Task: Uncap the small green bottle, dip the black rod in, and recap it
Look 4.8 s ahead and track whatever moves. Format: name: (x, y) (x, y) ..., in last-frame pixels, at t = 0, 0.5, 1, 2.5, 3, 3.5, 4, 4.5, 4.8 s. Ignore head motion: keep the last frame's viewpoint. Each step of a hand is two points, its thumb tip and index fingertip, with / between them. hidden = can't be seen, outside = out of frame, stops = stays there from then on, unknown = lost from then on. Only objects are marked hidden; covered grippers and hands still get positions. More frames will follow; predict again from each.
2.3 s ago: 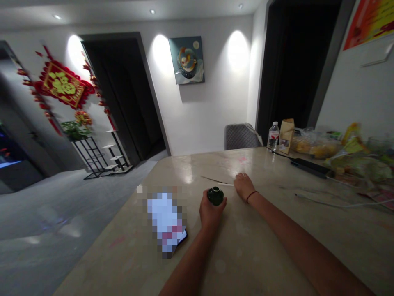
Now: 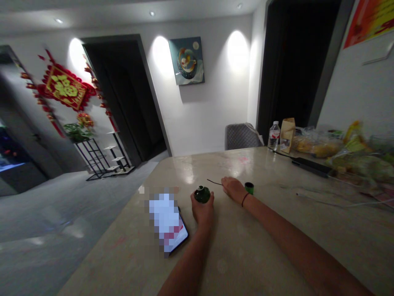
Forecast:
small dark green bottle: (202, 195) (211, 195) (213, 196) (215, 178) stops
thin black rod: (215, 183) (229, 162) (214, 171) (211, 158) (212, 156) (212, 156) (211, 153) (208, 158) (208, 164)
left hand: (211, 193)/(199, 191) (220, 196)/(208, 189) (222, 197)/(210, 190) (208, 201)/(206, 194) (209, 201)/(199, 188) (211, 201)/(212, 193) (214, 200)/(212, 206) stops
right hand: (225, 185)/(223, 186) (234, 155)/(236, 151) (213, 180)/(214, 171) (216, 189)/(217, 180) (223, 188)/(230, 168) (228, 187)/(221, 178) (211, 157)/(212, 158) (215, 162)/(215, 164) (215, 166)/(216, 168)

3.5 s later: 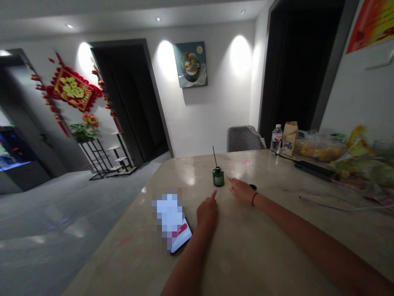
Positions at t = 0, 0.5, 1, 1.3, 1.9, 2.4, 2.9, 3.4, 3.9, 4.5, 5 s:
shiny green bottle cap: (253, 187) (253, 187) (253, 187) (253, 187) (253, 187) (253, 187) (253, 187) (253, 187) (253, 187) (253, 187) (229, 162)
thin black rod: (215, 157) (214, 155) (211, 159) (211, 165) (210, 161) (208, 165) (212, 144) (228, 164) (236, 171) (242, 197) (242, 197)
short white stick: hidden hidden hidden hidden hidden hidden (218, 161) (238, 181) (244, 192) stops
left hand: (214, 202)/(215, 194) (217, 201)/(215, 207) stops
right hand: (231, 188)/(224, 180) (214, 159)/(215, 160) (218, 164)/(218, 165) (218, 168)/(219, 169) (217, 168)/(218, 168) (218, 169)/(217, 166) (220, 153)/(220, 152) (235, 174)/(234, 174) (242, 177)/(241, 178) (241, 187)/(240, 180) (229, 160)/(230, 165)

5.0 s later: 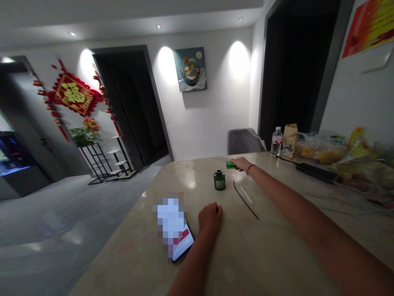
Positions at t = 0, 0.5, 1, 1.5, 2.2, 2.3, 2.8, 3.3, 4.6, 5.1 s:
small dark green bottle: (220, 182) (220, 182) (219, 181) (217, 200) (217, 200) (218, 201) (219, 196) (219, 184) stops
shiny green bottle cap: (231, 165) (222, 165) (219, 170) (216, 185) (217, 188) (217, 188) (217, 182) (218, 172) stops
left hand: (220, 207)/(218, 212) (220, 207)/(218, 213) (220, 207)/(218, 213) (224, 208)/(212, 193) (224, 208)/(214, 197) (224, 208)/(214, 198) (224, 210)/(211, 195) (221, 207)/(210, 196) (210, 188)/(211, 205) (210, 194)/(217, 207)
right hand: (231, 163)/(231, 169) (220, 166)/(220, 165) (218, 174)/(218, 168) (218, 192)/(215, 177) (233, 180)/(226, 181) (231, 180)/(227, 181) (216, 193)/(216, 184) (235, 187)/(238, 182) (240, 178)/(247, 195) (231, 186)/(240, 201)

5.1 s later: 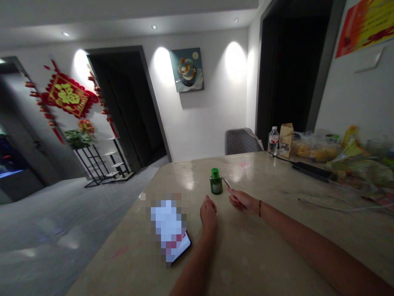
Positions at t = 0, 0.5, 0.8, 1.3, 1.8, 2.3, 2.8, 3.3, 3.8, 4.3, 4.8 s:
small dark green bottle: (216, 185) (215, 186) (216, 192) (213, 201) (217, 201) stops
shiny green bottle cap: (215, 173) (214, 172) (215, 177) (213, 190) (217, 188) (220, 189) (222, 189) (222, 188) (227, 177) (242, 184) (249, 192)
left hand: (207, 195)/(214, 208) (211, 203)/(202, 196) (217, 202)/(203, 194) (224, 202)/(210, 193) (226, 202)/(214, 194) stops
right hand: (228, 187)/(237, 201) (212, 177)/(210, 171) (211, 183)/(212, 176) (205, 196)/(211, 187) (211, 188)/(215, 185) (217, 190)/(216, 180) (219, 192)/(219, 186) (221, 194)/(216, 185) (225, 179)/(225, 174) (243, 189)/(240, 183) (252, 199)/(251, 193)

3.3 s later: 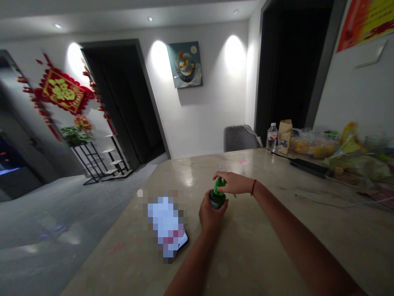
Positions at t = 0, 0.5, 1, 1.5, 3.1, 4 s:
small dark green bottle: (217, 200) (217, 198) (216, 198) (215, 198) (218, 191) (218, 192)
shiny green bottle cap: (219, 184) (224, 174) (240, 181) (246, 188) stops
left hand: (226, 200)/(216, 191) (226, 201)/(215, 191) (225, 200)/(213, 191) (225, 200)/(213, 191) (209, 193)/(214, 189) (210, 194)/(215, 192)
right hand: (219, 191)/(213, 182) (222, 175)/(223, 170) (241, 186)/(237, 179) (249, 196)/(248, 189) (227, 196)/(221, 186) (228, 171)/(228, 172)

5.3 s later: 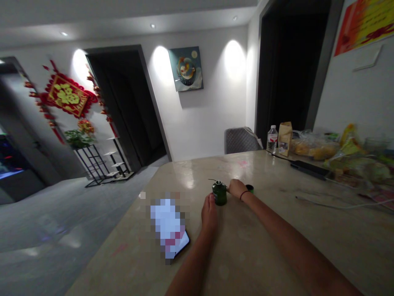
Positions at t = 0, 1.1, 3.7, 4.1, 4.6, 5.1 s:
small dark green bottle: (219, 194) (220, 194) (215, 180) stops
thin black rod: (225, 187) (213, 169) (206, 162) stops
right hand: (228, 189)/(230, 189) (220, 181)/(216, 179) (215, 192)/(217, 180) (229, 196)/(219, 181) (223, 185)/(220, 176) (211, 170)/(212, 170)

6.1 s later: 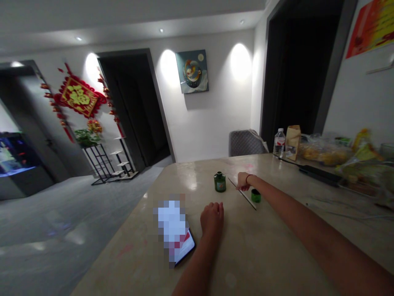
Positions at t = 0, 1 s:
small dark green bottle: (220, 183) (223, 196)
left hand: (221, 205)/(220, 211) (221, 207)/(217, 199)

